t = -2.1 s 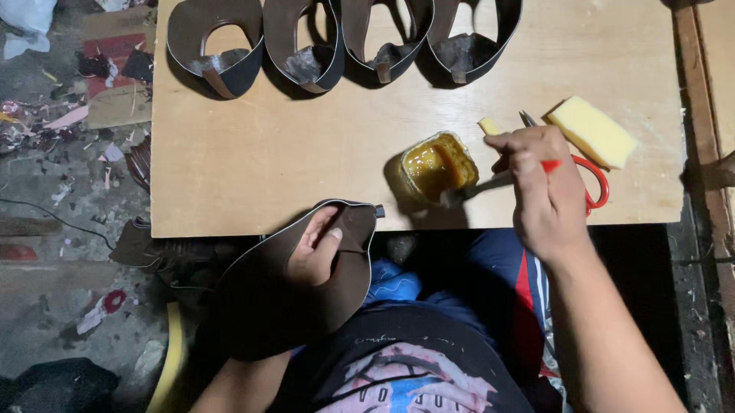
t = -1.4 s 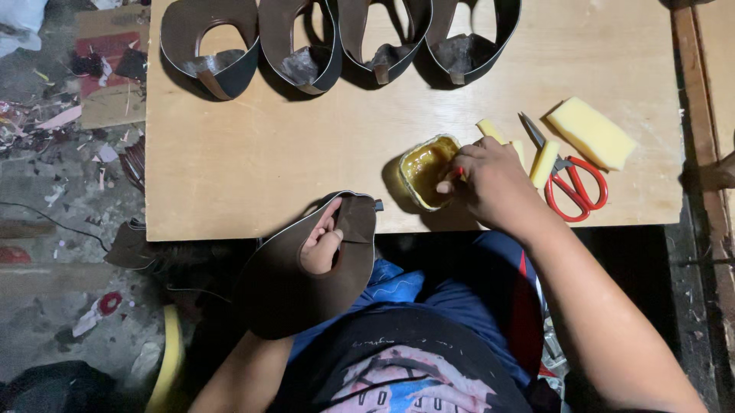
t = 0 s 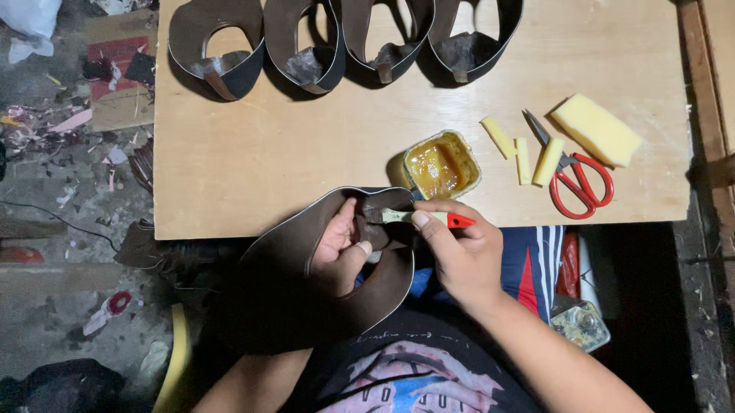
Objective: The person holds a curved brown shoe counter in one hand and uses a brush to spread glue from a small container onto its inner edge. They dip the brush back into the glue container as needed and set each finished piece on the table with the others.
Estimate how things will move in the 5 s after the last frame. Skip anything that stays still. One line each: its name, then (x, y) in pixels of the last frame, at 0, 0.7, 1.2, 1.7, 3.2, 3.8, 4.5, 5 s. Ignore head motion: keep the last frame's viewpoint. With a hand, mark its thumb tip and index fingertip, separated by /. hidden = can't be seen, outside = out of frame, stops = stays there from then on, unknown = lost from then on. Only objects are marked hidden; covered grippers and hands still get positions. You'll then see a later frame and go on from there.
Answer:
red-tipped glue brush: (419, 218) (415, 215) (425, 234) (420, 255) (419, 257) (448, 262) (445, 243) (421, 264)
brown and black shoe counter: (316, 270) (324, 261) (322, 281) (307, 294) (308, 286) (333, 307) (314, 285) (321, 274)
left hand: (366, 246)/(363, 197) (369, 254)/(387, 203) (368, 255)/(365, 211) (361, 262)/(380, 228) (358, 252)/(357, 205) (367, 294)/(372, 240) (363, 260)/(364, 208) (371, 263)/(384, 224)
right hand: (422, 220)/(419, 208) (437, 217)/(431, 204) (427, 243)/(424, 231) (425, 269)/(422, 253) (428, 273)/(420, 259) (455, 278)/(446, 262) (446, 252)/(447, 239) (427, 280)/(421, 267)

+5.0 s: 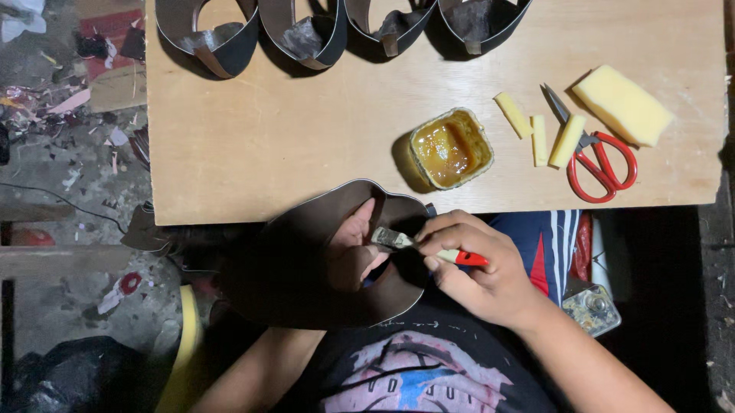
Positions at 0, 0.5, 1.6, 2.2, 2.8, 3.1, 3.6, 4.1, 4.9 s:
red-tipped glue brush: (427, 249) (434, 263) (436, 223) (433, 219) (486, 183) (474, 154) (519, 148) (398, 211) (402, 202)
brown and black shoe counter: (324, 257) (322, 262) (318, 254) (325, 235) (314, 242) (331, 237) (319, 226) (325, 228) (337, 177)
left hand: (375, 246)/(389, 205) (370, 243)/(364, 199) (359, 239)/(398, 192) (362, 240)/(404, 205) (357, 213)/(354, 168) (349, 213)/(349, 205) (356, 206)/(334, 221) (357, 219)/(349, 213) (351, 193)/(359, 168)
right hand: (433, 266)/(428, 252) (437, 275)/(436, 265) (433, 229)/(439, 219) (431, 223)/(434, 213) (466, 187)/(474, 178) (469, 161)/(477, 146) (513, 169)/(521, 156) (390, 220)/(392, 209) (400, 211)/(403, 204)

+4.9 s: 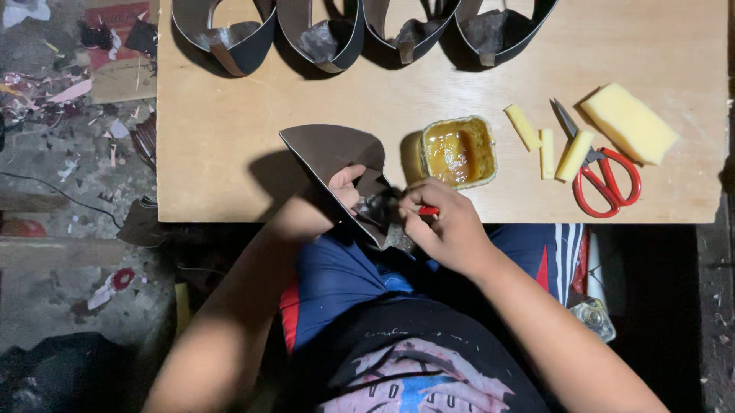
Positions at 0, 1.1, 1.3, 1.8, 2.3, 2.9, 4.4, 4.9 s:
red-tipped glue brush: (407, 209) (400, 237) (406, 223) (407, 232) (369, 210) (373, 199) (397, 212) (388, 197)
brown and black shoe counter: (340, 180) (345, 206) (340, 228) (335, 234) (317, 179) (322, 177) (338, 192) (333, 189)
left hand: (354, 196)/(362, 172) (356, 215)/(357, 196) (359, 224)/(360, 206) (361, 220)/(363, 210) (338, 187)/(343, 194) (351, 193)/(358, 195) (355, 209)/(358, 190) (356, 210)/(350, 187)
right hand: (405, 217)/(408, 211) (401, 245)/(402, 238) (407, 233)/(408, 225) (416, 230)/(415, 229) (387, 236)/(375, 219) (391, 232)/(380, 211) (404, 227)/(408, 219) (397, 227)/(391, 210)

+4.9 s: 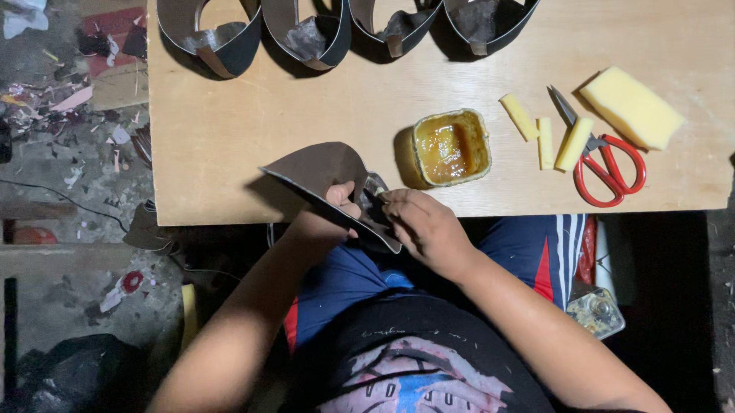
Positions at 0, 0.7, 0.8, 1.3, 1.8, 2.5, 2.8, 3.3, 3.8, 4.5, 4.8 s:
red-tipped glue brush: (385, 197) (399, 230) (386, 212) (425, 238) (411, 247) (404, 209) (419, 212) (417, 245) (511, 207) outside outside
brown and black shoe counter: (331, 189) (317, 237) (314, 238) (317, 244) (300, 252) (323, 227) (326, 225) (304, 239) (361, 262) outside outside
left hand: (355, 210)/(349, 187) (339, 220)/(353, 186) (339, 221)/(353, 186) (339, 225)/(351, 183) (342, 229)/(342, 186) (384, 236)/(393, 199) (392, 241)/(405, 229) (349, 225)/(348, 179) (371, 244)/(377, 224) (320, 214)/(303, 170) (326, 222)/(305, 176)
right hand: (395, 228)/(388, 211) (402, 240)/(402, 231) (400, 237)/(394, 225) (433, 248)/(428, 240) (424, 254)/(428, 248) (403, 215)/(407, 205) (430, 217)/(430, 207) (430, 261)/(431, 244) (488, 223)/(492, 184) outside outside

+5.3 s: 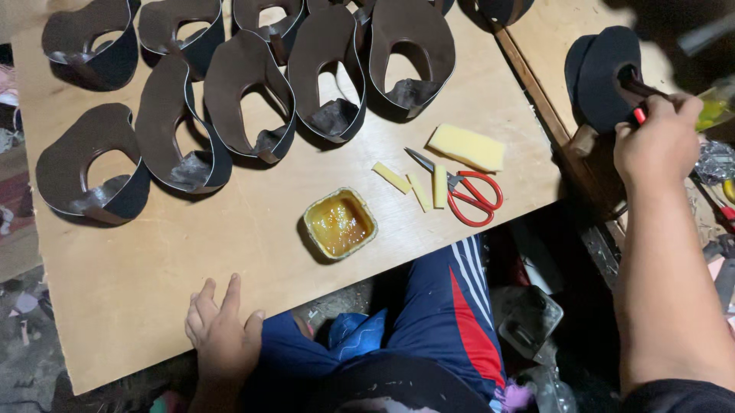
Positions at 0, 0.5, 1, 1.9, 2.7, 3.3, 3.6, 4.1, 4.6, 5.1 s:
red-tipped glue brush: (640, 118) (638, 129) (579, 219) (364, 266) (391, 243) (355, 216) (361, 201) (376, 260) (346, 280) (348, 293)
brown and black shoe counter: (614, 78) (632, 73) (466, 172) (246, 390) (245, 368) (251, 358) (259, 349) (250, 357) (246, 392) (235, 384)
left hand: (260, 314)/(236, 277) (231, 301)/(235, 306) (256, 290)/(261, 280) (307, 293)/(297, 285) (280, 309)/(282, 282) (289, 331)/(284, 295) (282, 301)/(282, 268) (281, 303)/(284, 264) (285, 355)/(273, 299) (290, 335)/(296, 273)
right hand: (627, 128)/(650, 106) (623, 139)/(646, 133) (533, 262)/(555, 184) (338, 284)/(331, 284) (387, 226)/(366, 228) (349, 232)/(352, 217) (356, 205)/(356, 200) (391, 261)/(382, 249) (356, 293)/(350, 278) (355, 293)/(350, 286)

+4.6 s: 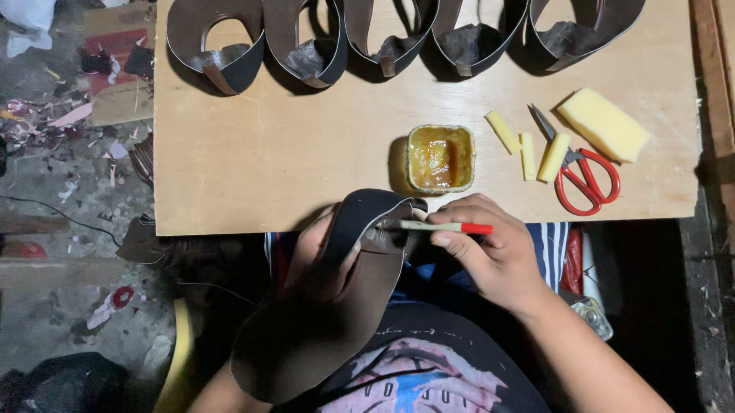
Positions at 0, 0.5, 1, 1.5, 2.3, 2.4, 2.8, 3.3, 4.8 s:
red-tipped glue brush: (431, 226) (426, 239) (412, 230) (430, 234) (447, 166) (461, 161) (489, 217) (424, 226) (432, 255)
brown and black shoe counter: (322, 296) (314, 285) (313, 264) (317, 282) (308, 270) (303, 262) (307, 251) (311, 269) (315, 304)
left hand: (355, 276)/(358, 219) (369, 258)/(385, 201) (362, 253)/(398, 210) (366, 262)/(403, 211) (348, 250)/(370, 201) (345, 243)/(371, 195) (355, 242)/(392, 194) (366, 247)/(402, 199) (364, 242)/(363, 207)
right hand: (438, 242)/(435, 225) (434, 242)/(429, 233) (415, 250)/(417, 230) (433, 247)/(434, 232) (432, 178)/(444, 166) (454, 171)/(460, 158) (503, 222)/(499, 204) (423, 244)/(425, 222) (438, 268)/(436, 252)

